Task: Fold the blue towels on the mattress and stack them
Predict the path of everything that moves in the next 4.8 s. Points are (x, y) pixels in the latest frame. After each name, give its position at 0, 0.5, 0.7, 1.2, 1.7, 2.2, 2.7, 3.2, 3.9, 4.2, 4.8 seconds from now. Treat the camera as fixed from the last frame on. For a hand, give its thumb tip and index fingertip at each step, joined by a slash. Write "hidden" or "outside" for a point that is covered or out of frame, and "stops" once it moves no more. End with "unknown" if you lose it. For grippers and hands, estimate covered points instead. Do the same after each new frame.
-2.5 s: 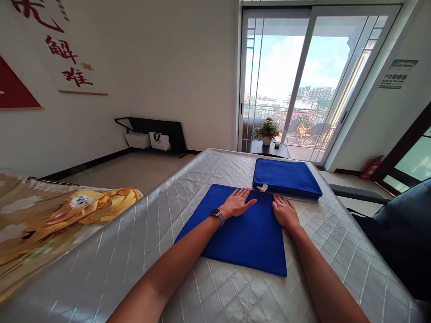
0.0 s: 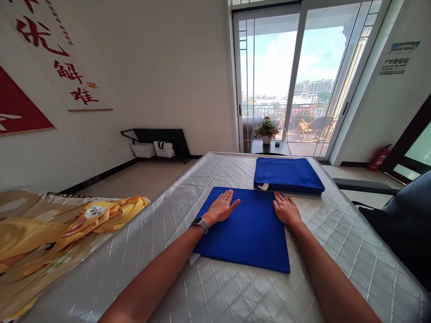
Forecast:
left hand: (239, 201)/(234, 192) (221, 201)/(217, 193) (221, 202)/(216, 193) (221, 202)/(216, 194) (221, 201)/(217, 193) (255, 221)/(255, 207) (259, 226)/(255, 210) (213, 221)/(210, 207) stops
right hand: (275, 202)/(275, 192) (275, 202)/(276, 193) (276, 203)/(276, 194) (278, 206)/(277, 196) (268, 230)/(275, 216) (272, 232)/(277, 217) (273, 233)/(277, 217) (275, 234)/(277, 219) (273, 236)/(278, 221) (273, 239)/(277, 223) (272, 240)/(276, 223)

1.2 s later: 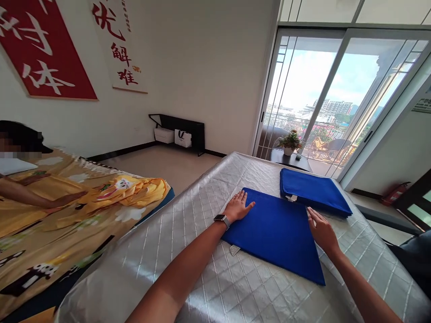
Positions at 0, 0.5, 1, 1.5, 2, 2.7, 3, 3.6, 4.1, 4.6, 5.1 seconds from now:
left hand: (255, 202)/(247, 193) (254, 201)/(248, 193) (291, 227)/(288, 214) (293, 232)/(285, 217) (249, 217)/(243, 204) stops
right hand: (309, 218)/(307, 208) (298, 238)/(303, 227) (302, 241)/(305, 228) (304, 242)/(305, 229) (305, 243)/(305, 230) (305, 245)/(307, 232) (304, 248)/(305, 234) stops

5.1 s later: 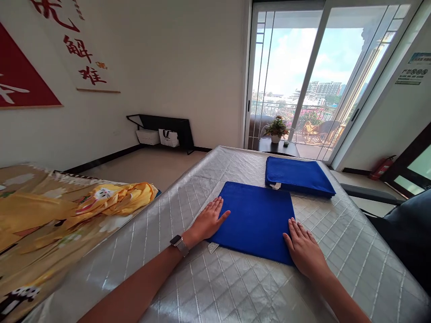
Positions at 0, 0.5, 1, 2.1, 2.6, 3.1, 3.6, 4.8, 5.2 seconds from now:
left hand: (229, 213)/(225, 199) (288, 239)/(283, 218) (258, 230)/(254, 211) (232, 223)/(229, 205) (231, 224)/(229, 204) (231, 224)/(229, 204) (231, 223)/(229, 204) (290, 241)/(286, 221) (238, 223)/(235, 206)
right hand: (286, 237)/(289, 222) (288, 238)/(288, 222) (285, 237)/(288, 222) (288, 235)/(289, 221) (293, 230)/(290, 231) (296, 230)/(290, 233) (285, 240)/(288, 225) stops

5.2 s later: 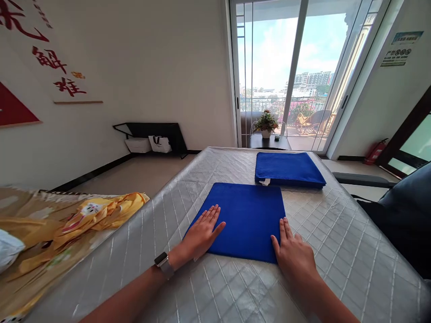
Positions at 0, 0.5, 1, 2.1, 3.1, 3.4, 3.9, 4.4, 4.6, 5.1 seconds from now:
left hand: (225, 226)/(223, 209) (214, 225)/(209, 208) (213, 226)/(209, 209) (225, 216)/(218, 202) (221, 201)/(215, 192) (221, 202)/(215, 192) unknown
right hand: (276, 237)/(280, 222) (277, 240)/(279, 223) (278, 225)/(283, 210) (272, 211)/(279, 199) (272, 212)/(279, 200) (273, 213)/(279, 200) (273, 200)/(277, 191) stops

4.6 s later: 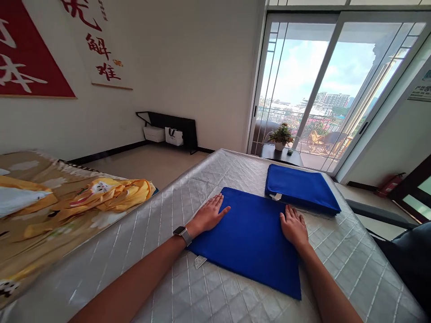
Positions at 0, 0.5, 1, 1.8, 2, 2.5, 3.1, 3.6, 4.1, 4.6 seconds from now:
left hand: (229, 208)/(224, 197) (276, 222)/(274, 208) (281, 215)/(279, 205) (236, 195)/(234, 188) (237, 195)/(234, 188) (231, 195)/(233, 188) (257, 206)/(258, 197) (281, 214)/(282, 206) (234, 198)/(236, 189) (232, 197)/(233, 188)

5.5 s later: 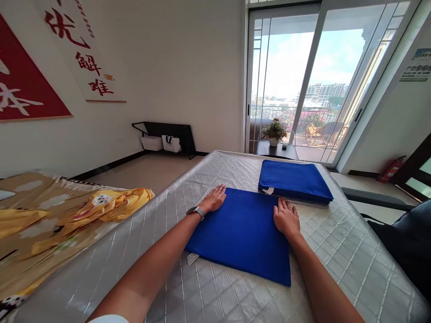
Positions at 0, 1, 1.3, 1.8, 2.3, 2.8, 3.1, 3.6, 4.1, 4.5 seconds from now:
left hand: (224, 195)/(226, 187) (241, 200)/(241, 192) (226, 196)/(225, 188) (227, 196)/(226, 188) (225, 197)/(226, 188) (230, 196)/(230, 188) (276, 213)/(275, 203) (236, 208)/(234, 198) (222, 206)/(219, 196) (221, 207)/(218, 196)

